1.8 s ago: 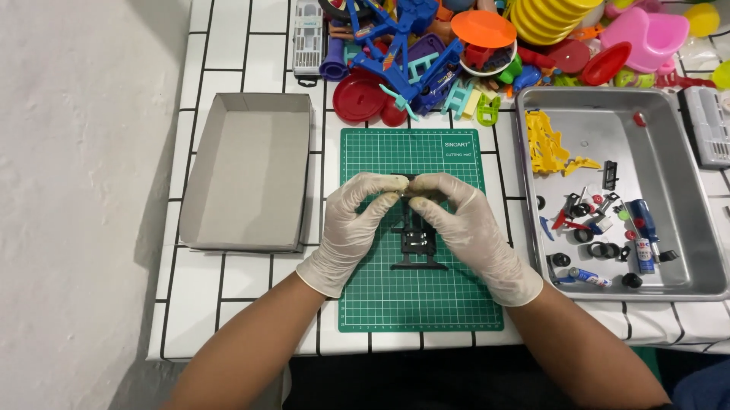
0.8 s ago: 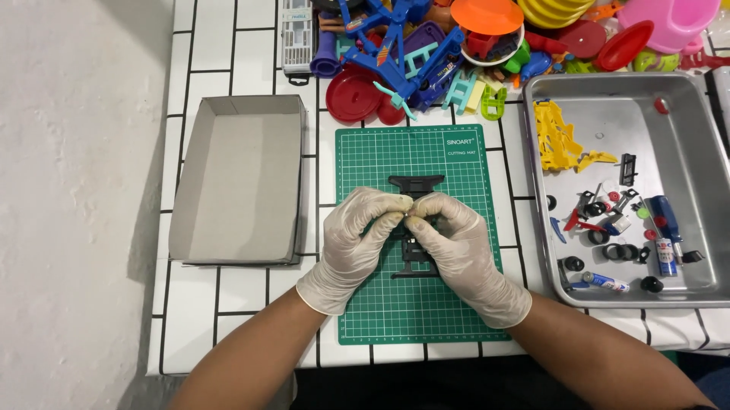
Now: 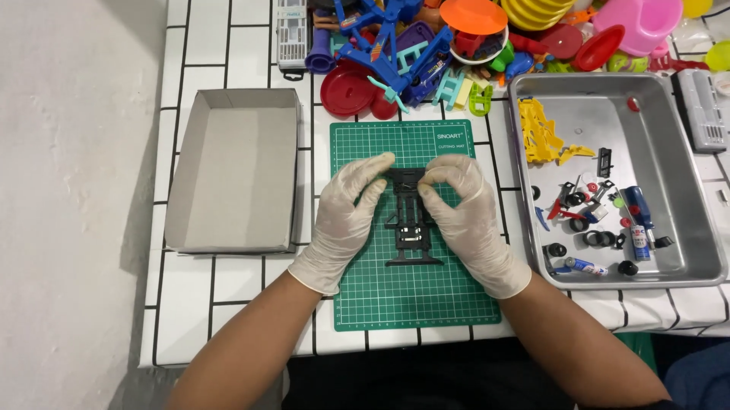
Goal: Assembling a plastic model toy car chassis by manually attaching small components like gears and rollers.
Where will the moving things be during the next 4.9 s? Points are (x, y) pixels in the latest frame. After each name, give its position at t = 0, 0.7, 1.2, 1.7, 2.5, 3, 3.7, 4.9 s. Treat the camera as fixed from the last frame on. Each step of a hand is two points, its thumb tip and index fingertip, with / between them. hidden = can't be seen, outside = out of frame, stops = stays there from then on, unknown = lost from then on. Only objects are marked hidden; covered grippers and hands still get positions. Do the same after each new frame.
left hand: (383, 177)/(390, 158) (392, 186)/(398, 168) (395, 186)/(400, 169) (403, 186)/(402, 165) (402, 185)/(401, 165) (400, 183)/(401, 165) (401, 181)/(401, 161) (396, 173)/(393, 153)
right hand: (420, 182)/(422, 182) (417, 192)/(418, 188) (416, 192)/(417, 190) (419, 199)/(414, 193) (418, 200)/(414, 190) (421, 199)/(415, 192) (442, 190)/(450, 205) (615, 194)/(620, 187)

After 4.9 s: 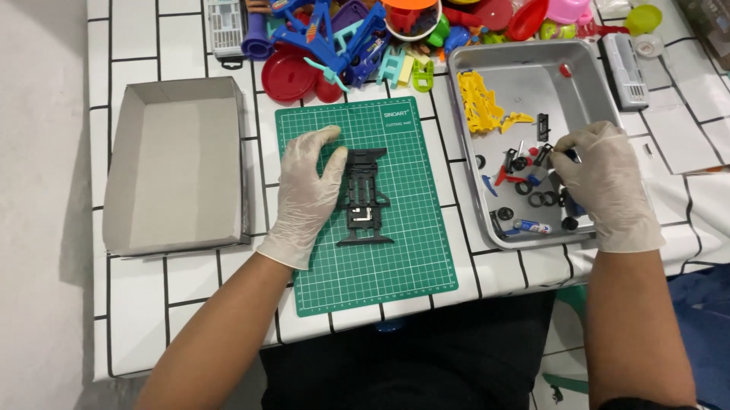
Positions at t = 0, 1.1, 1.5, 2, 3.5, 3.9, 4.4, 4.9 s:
left hand: (342, 151)/(339, 132) (360, 190)/(341, 127) (361, 190)/(339, 121) (362, 192)/(332, 111) (368, 193)/(337, 108) (364, 192)/(337, 111) (366, 193)/(345, 131) (355, 167)/(348, 139)
right hand: (555, 155)/(560, 148) (375, 167)/(370, 158) (373, 169)/(368, 162) (374, 172)/(369, 167) (377, 173)/(376, 170) (376, 170)/(370, 159) (376, 179)/(368, 164) (370, 181)/(369, 175)

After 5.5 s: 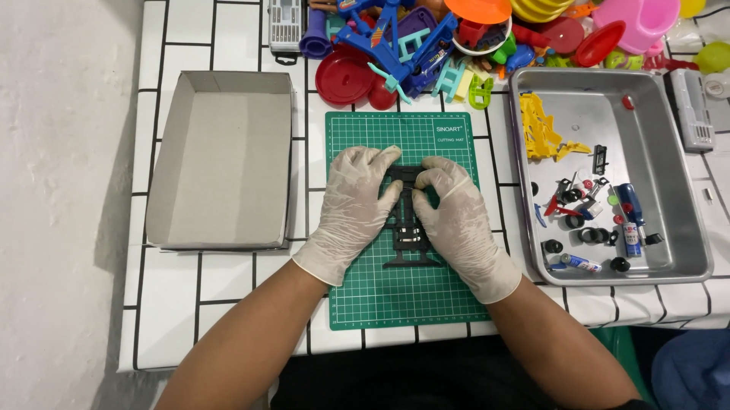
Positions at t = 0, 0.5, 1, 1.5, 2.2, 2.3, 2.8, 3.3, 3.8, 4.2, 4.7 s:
black toy car chassis: (407, 216) (408, 218) (410, 220) (423, 229) stops
black toy wheel hub: (569, 196) (569, 196) (569, 196) (569, 196) (569, 196) (569, 196) (569, 196) (579, 194) (607, 204) (637, 203) (551, 207)
left hand: (400, 182)/(399, 153) (402, 183)/(401, 153) (412, 170)/(401, 132) (380, 184)/(365, 107) (395, 191)/(349, 103) (392, 191)/(345, 101) (382, 175)/(362, 107) (402, 179)/(403, 139) (534, 177)/(535, 164) (523, 177)/(533, 173) (527, 191)/(518, 169)
right hand: (417, 193)/(419, 187) (416, 192)/(417, 183) (417, 192)/(419, 181) (628, 192)/(628, 219) (606, 217)/(593, 195) (603, 217)/(588, 197) (615, 217)/(594, 193) (578, 199)/(573, 184) (592, 209)/(596, 185) (629, 207)/(642, 191) (539, 210)/(556, 189)

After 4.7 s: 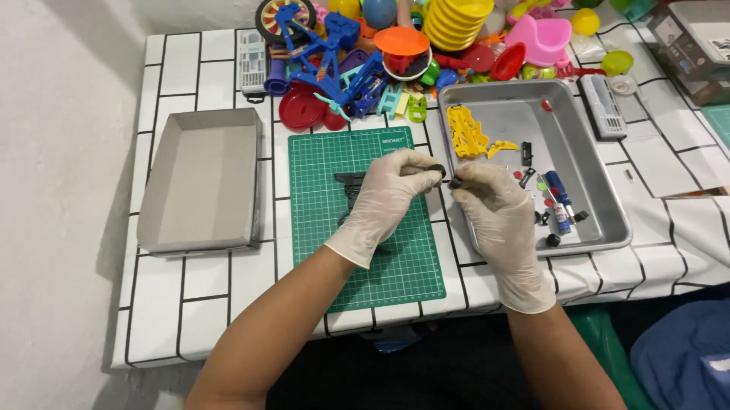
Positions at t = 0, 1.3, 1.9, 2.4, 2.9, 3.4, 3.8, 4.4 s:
black toy tire: (437, 171) (371, 184) (376, 188) (390, 174) (396, 191) stops
black toy wheel hub: (455, 183) (375, 183) (378, 188) (390, 174) (396, 191) stops
black toy wheel hub: (490, 230) (490, 230) (490, 230) (490, 230) (490, 230) (490, 230) (490, 230) (441, 206)
left hand: (442, 176)/(437, 161) (371, 189)/(369, 169) (374, 189)/(375, 177) (367, 183)/(362, 149) (347, 173)/(340, 141) (381, 192)/(381, 172) (486, 225)/(479, 217) (484, 216)/(487, 212)
right hand: (450, 189)/(460, 170) (375, 193)/(382, 176) (377, 194)/(381, 186) (387, 178)/(392, 167) (401, 204)/(397, 184) (490, 207)/(486, 190) (519, 215)/(514, 199) (505, 212)/(509, 198)

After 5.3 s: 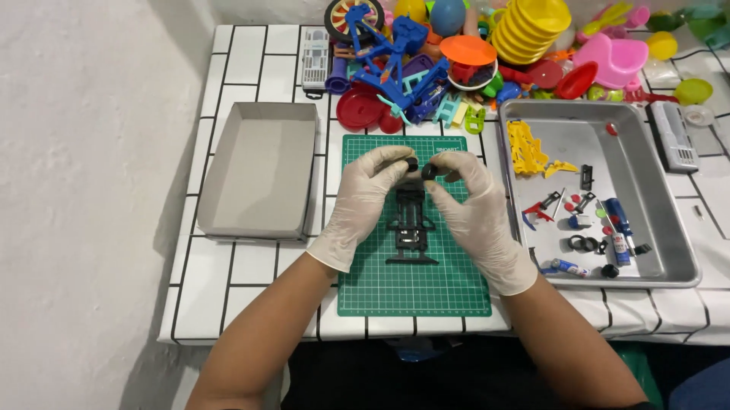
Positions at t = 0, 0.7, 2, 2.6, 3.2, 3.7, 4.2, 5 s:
black toy tire: (429, 172) (415, 177) (423, 180) (421, 180) (436, 176) (452, 187) stops
black toy wheel hub: (411, 165) (412, 177) (420, 181) (421, 181) (436, 176) (452, 187) stops
left hand: (413, 162)/(413, 147) (412, 173)/(411, 165) (423, 183)/(421, 170) (421, 179)/(420, 171) (400, 169)/(404, 150) (384, 167)/(390, 144) (384, 169)/(394, 149) (393, 175)/(401, 154)
right hand: (424, 182)/(433, 161) (410, 185)/(423, 175) (424, 188)/(427, 182) (423, 187)/(422, 180) (440, 179)/(444, 159) (461, 192)/(452, 180) (449, 210)/(445, 192) (456, 217)/(458, 205)

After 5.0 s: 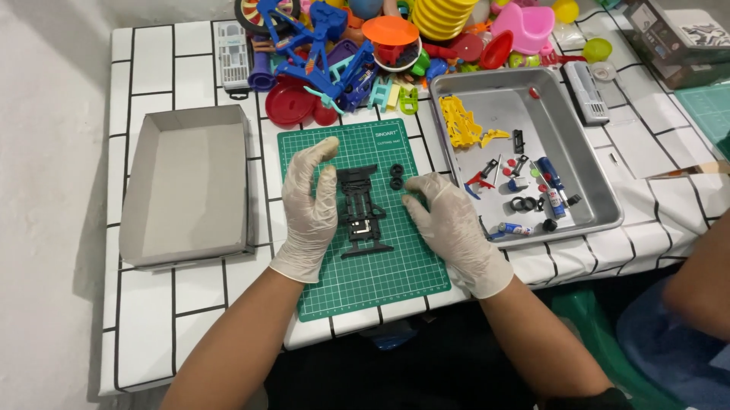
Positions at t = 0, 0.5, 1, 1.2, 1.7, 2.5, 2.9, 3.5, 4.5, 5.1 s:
black toy tire: (518, 204) (518, 204) (518, 204) (509, 199) (481, 183) (411, 194) (409, 196) (405, 191) (404, 196) hidden
black toy wheel hub: (549, 224) (549, 224) (533, 213) (525, 208) (504, 194) (414, 194) (410, 194) (405, 190) (405, 196) hidden
left hand: (329, 167)/(335, 144) (417, 201)/(420, 188) (502, 198)/(506, 205) (514, 203)/(516, 206) (487, 191)/(502, 170) (418, 203)/(416, 172) (409, 204)/(405, 180) (407, 192)/(404, 173) (370, 179)/(371, 159) (447, 206)/(445, 185)
right hand: (404, 199)/(405, 187) (555, 202)/(544, 191) (539, 221)/(551, 231) (549, 222)/(544, 217) (498, 201)/(503, 178) (409, 200)/(414, 179) (408, 204)/(416, 186) (408, 199)/(413, 170) (406, 206)/(404, 190) (568, 191)/(562, 178)

